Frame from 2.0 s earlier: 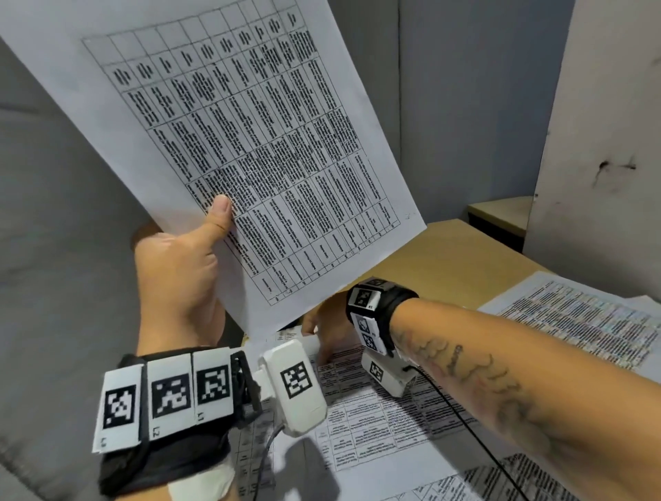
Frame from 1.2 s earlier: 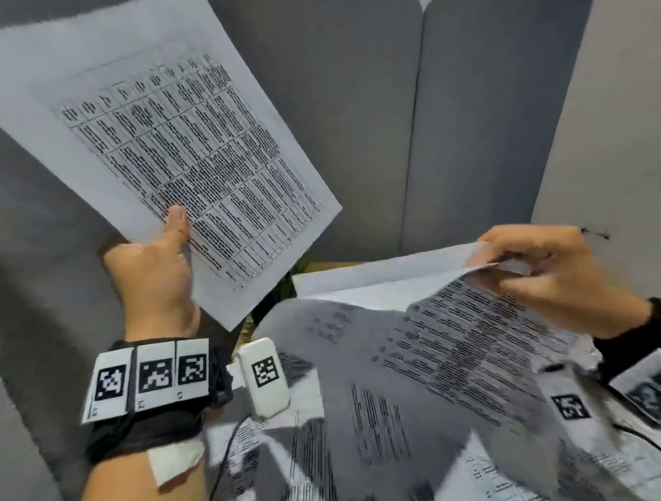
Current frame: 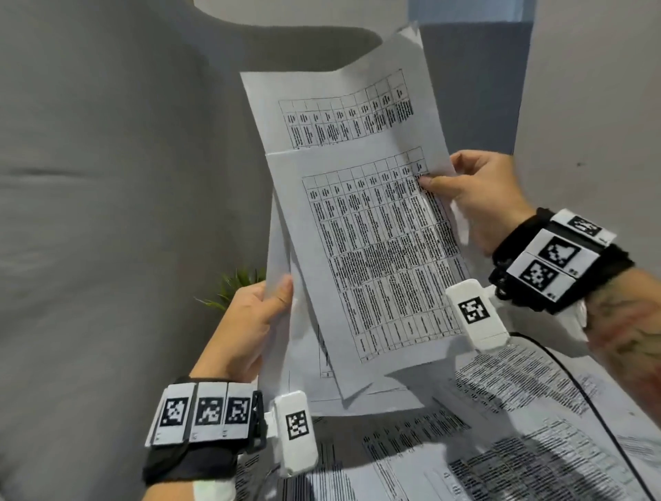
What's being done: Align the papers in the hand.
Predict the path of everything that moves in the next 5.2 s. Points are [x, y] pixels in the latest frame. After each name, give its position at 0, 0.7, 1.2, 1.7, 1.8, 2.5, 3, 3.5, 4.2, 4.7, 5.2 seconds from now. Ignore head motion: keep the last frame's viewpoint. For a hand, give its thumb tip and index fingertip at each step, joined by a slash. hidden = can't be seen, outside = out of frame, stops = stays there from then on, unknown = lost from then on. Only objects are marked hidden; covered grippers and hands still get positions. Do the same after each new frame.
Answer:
stack of printed papers: [305, 310] [338, 275] [362, 301] [363, 291] [364, 294] [372, 299] [369, 293] [366, 319] [373, 305] [370, 326] [365, 325]
pair of printed sheets: [367, 222] [397, 239] [370, 306] [368, 301] [369, 303] hidden hidden hidden hidden hidden hidden
left hand: [290, 277]/[315, 288] [288, 276]/[299, 274] [291, 270]/[303, 269] [310, 293]/[313, 276] [308, 292]/[314, 277] [319, 295]/[314, 277] [324, 282]/[319, 260] [326, 297]/[322, 273] [316, 264]/[316, 255] [329, 287]/[321, 270] [334, 302]/[323, 280]
right hand: [418, 182]/[426, 174] [446, 205]/[446, 194] [423, 266]/[429, 248] [419, 267]/[423, 249] [413, 274]/[408, 256] [414, 292]/[405, 272] [409, 291]/[400, 262] [403, 296]/[392, 274] [412, 266]/[405, 242] [411, 290]/[398, 264] [411, 262]/[419, 224]

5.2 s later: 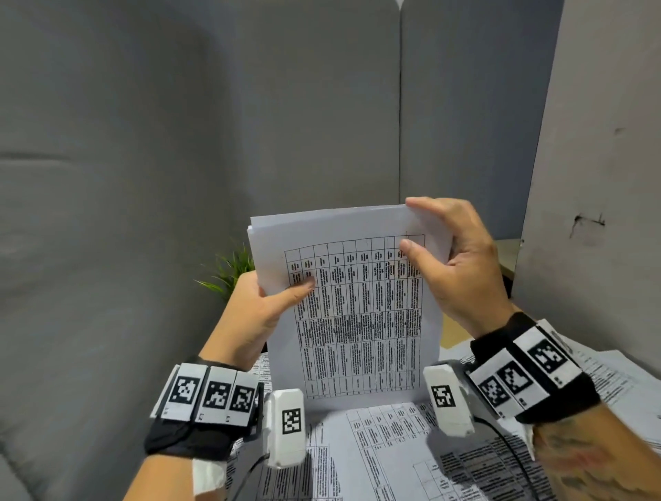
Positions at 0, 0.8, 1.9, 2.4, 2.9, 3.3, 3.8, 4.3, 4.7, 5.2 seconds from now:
stack of printed papers: [351, 310] [349, 319] [355, 317] [362, 320] [367, 315] [365, 312] [361, 234] [278, 201] [278, 203] [268, 205]
printed table sheet: hidden hidden hidden hidden [489, 479] [489, 479] [489, 479] outside outside [525, 314]
left hand: [318, 286]/[312, 263] [325, 287]/[328, 264] [317, 282]/[313, 260] [310, 277]/[308, 259] [309, 274]/[313, 255] [318, 281]/[318, 257] [315, 273]/[314, 255] [254, 247]/[232, 277] [254, 246]/[221, 284] [248, 246]/[241, 265]
right hand: [404, 243]/[411, 202] [321, 287]/[330, 210] [361, 267]/[363, 218] [386, 240]/[425, 161] [408, 275]/[399, 251] [405, 288]/[394, 255] [437, 220]/[430, 226] outside/[420, 426] [406, 452]/[413, 431] [536, 244]/[524, 229]

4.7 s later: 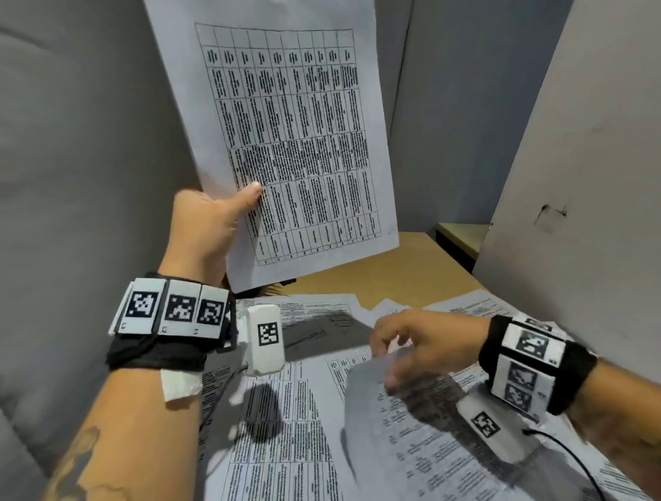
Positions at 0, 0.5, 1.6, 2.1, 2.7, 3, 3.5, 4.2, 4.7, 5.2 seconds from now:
stack of printed papers: [289, 139] [276, 141] [297, 154] [299, 150] [302, 155] [305, 152] [344, 205] [374, 271] [372, 266] [361, 184]
printed table sheet: [454, 439] [505, 272] [485, 368] [478, 361] [479, 361] [392, 299] [375, 234] [386, 267] hidden hidden
left hand: [257, 181]/[221, 215] [251, 181]/[241, 200] [265, 195]/[225, 225] [264, 195]/[221, 225] [265, 193]/[222, 227] [273, 192]/[242, 217] [292, 202]/[307, 204] [335, 228]/[326, 218] [339, 225]/[331, 208] [312, 196]/[309, 196]
right hand: [382, 385]/[388, 369] [526, 212]/[510, 202] [428, 328]/[403, 310] [424, 335]/[419, 310] [433, 326]/[432, 305] [431, 239]/[418, 225] [436, 191]/[431, 179] [430, 241]/[417, 223] [415, 238]/[409, 210] [441, 140]/[424, 150]

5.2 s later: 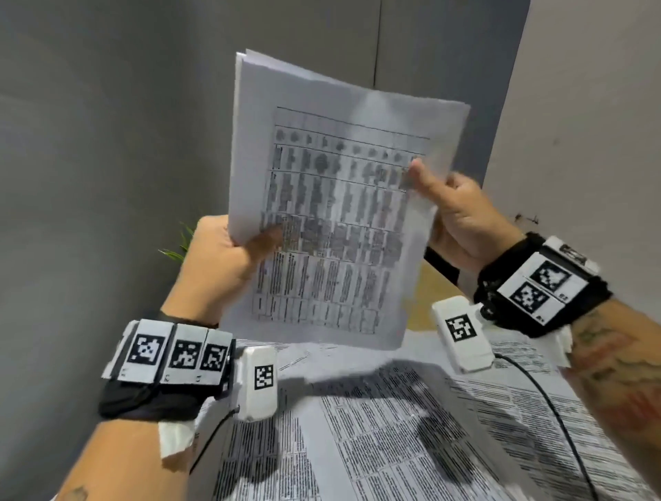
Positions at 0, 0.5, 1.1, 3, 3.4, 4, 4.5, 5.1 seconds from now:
stack of printed papers: [333, 212] [276, 190] [232, 180] [283, 189] [304, 213] [336, 250] [364, 283] [345, 266]
printed table sheet: [398, 439] [392, 436] [406, 360] [344, 367] [311, 305] [332, 268] [344, 285] [329, 258]
left hand: [285, 227]/[284, 226] [241, 216]/[236, 208] [202, 205]/[197, 231] [247, 215]/[241, 227] unknown
right hand: [405, 168]/[392, 176] [384, 392]/[371, 347] [433, 268]/[446, 264] [411, 245]/[422, 241] [373, 198]/[395, 190] [406, 178]/[423, 177] [399, 197]/[417, 198] [413, 263]/[403, 240]

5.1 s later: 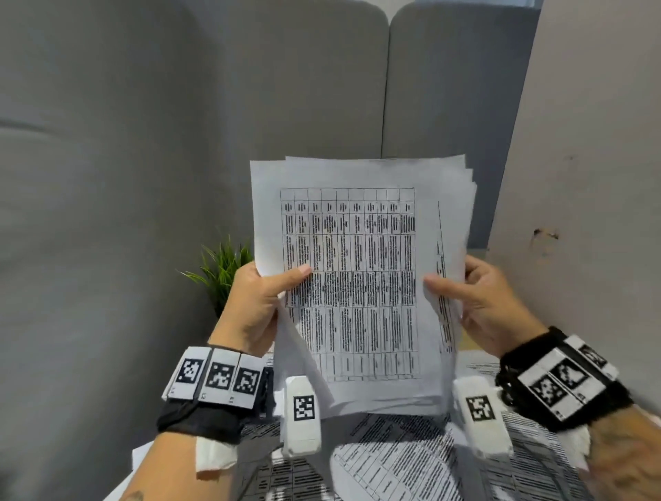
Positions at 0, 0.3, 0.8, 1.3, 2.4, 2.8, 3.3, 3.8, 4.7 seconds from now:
stack of printed papers: [364, 287] [365, 278] [374, 305] [379, 309] [380, 300] [385, 302] [304, 244] [284, 240] [276, 239]
printed table sheet: hidden hidden hidden hidden hidden hidden [580, 493] outside [488, 479]
left hand: [310, 270]/[309, 253] [310, 288]/[310, 269] [333, 289]/[324, 269] [331, 266]/[333, 276] [335, 271]/[336, 269] [353, 310]/[356, 286] [278, 258]/[265, 254] [262, 255]/[255, 273] [257, 253]/[247, 269]
right hand: [433, 284]/[421, 259] [439, 283]/[435, 260] [428, 302]/[421, 273] [431, 282]/[421, 271] [420, 309]/[409, 298] [414, 318]/[448, 348] [529, 434]/[502, 374] [541, 428]/[551, 409] [439, 397]/[443, 390]

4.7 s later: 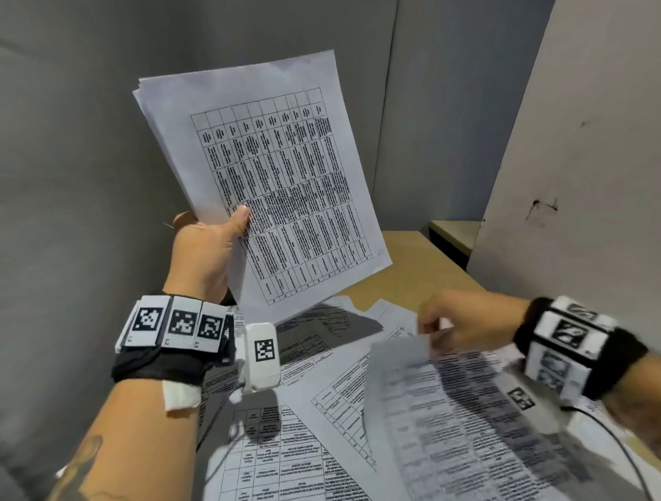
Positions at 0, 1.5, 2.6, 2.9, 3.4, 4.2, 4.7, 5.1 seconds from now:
stack of printed papers: [271, 191] [356, 236] [354, 252] [345, 260] [256, 180] [252, 169] [234, 160] [226, 163]
printed table sheet: [470, 429] [362, 236] hidden hidden hidden hidden hidden hidden
printed table sheet: [279, 460] [279, 460] [279, 460] [279, 460] [336, 454] [315, 412] [348, 379] [415, 371]
left hand: [250, 204]/[239, 222] [285, 207]/[319, 218] [317, 243]/[317, 219] [313, 250]/[311, 228] [230, 189]/[188, 196] [220, 180]/[181, 198] [200, 175]/[160, 199] [202, 179]/[170, 204]
right hand: [427, 356]/[431, 350] [414, 212]/[418, 198] [402, 236]/[400, 209] [389, 274]/[380, 256] [374, 432]/[372, 382] [293, 360]/[284, 330] [382, 319]/[392, 317] [470, 330]/[489, 323]

